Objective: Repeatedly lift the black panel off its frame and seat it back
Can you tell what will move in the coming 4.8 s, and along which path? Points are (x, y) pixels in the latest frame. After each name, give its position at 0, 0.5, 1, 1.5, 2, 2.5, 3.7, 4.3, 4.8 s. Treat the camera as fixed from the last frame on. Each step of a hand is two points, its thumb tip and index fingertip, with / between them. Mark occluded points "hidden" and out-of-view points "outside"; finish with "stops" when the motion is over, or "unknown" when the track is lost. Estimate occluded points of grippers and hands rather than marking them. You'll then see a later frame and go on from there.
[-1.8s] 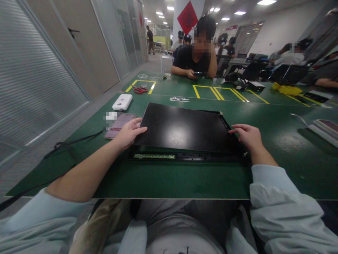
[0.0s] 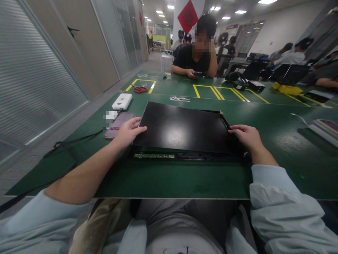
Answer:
left hand: (148, 129)/(146, 120) (148, 133)/(146, 126) (149, 134)/(146, 128) (149, 134)/(145, 128) (152, 136)/(149, 121) (150, 132)/(154, 125) (155, 139)/(158, 132) (150, 134)/(146, 124) (150, 136)/(147, 124)
right hand: (233, 131)/(230, 129) (233, 131)/(231, 129) (233, 131)/(230, 130) (233, 131)/(231, 130) (233, 131)/(231, 129) (234, 131)/(231, 128) (225, 135)/(221, 129) (235, 134)/(230, 128) (233, 132)/(231, 128)

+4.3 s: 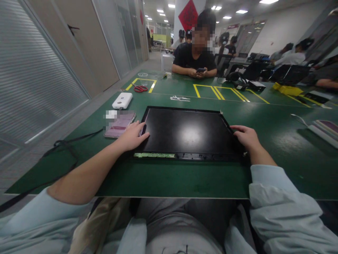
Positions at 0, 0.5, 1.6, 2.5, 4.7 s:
right hand: (234, 134)/(230, 128) (233, 132)/(230, 128) (230, 131)/(233, 123) (231, 130)/(230, 127) (229, 134)/(226, 130)

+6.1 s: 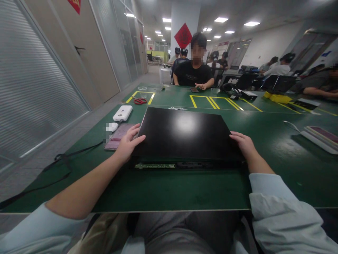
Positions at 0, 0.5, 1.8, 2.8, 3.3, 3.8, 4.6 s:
flat black display panel: (184, 134) (188, 131) (256, 128) (248, 129) hidden hidden (175, 133)
left hand: (147, 136)/(148, 131) (141, 131)/(148, 128) (148, 138)/(151, 134) (148, 143)/(151, 139) (146, 142)/(149, 137) (140, 132)/(136, 122) (134, 129)/(136, 123)
right hand: (229, 136)/(229, 134) (238, 132)/(234, 128) (261, 139)/(279, 137) (249, 140)/(258, 138) unknown

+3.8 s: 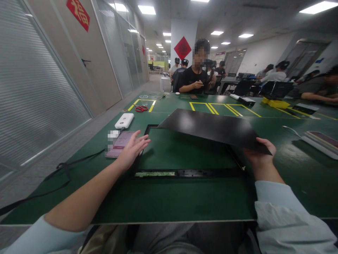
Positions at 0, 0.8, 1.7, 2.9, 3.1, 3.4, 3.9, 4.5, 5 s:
flat black display panel: hidden (180, 141) (183, 144) (186, 144) stops
left hand: (146, 141)/(142, 131) (140, 138)/(142, 131) (145, 139)/(145, 135) (148, 146)/(147, 137) (148, 147)/(147, 138) (148, 148)/(147, 137) (150, 149)/(148, 138) (150, 149)/(149, 139) (152, 149)/(153, 138)

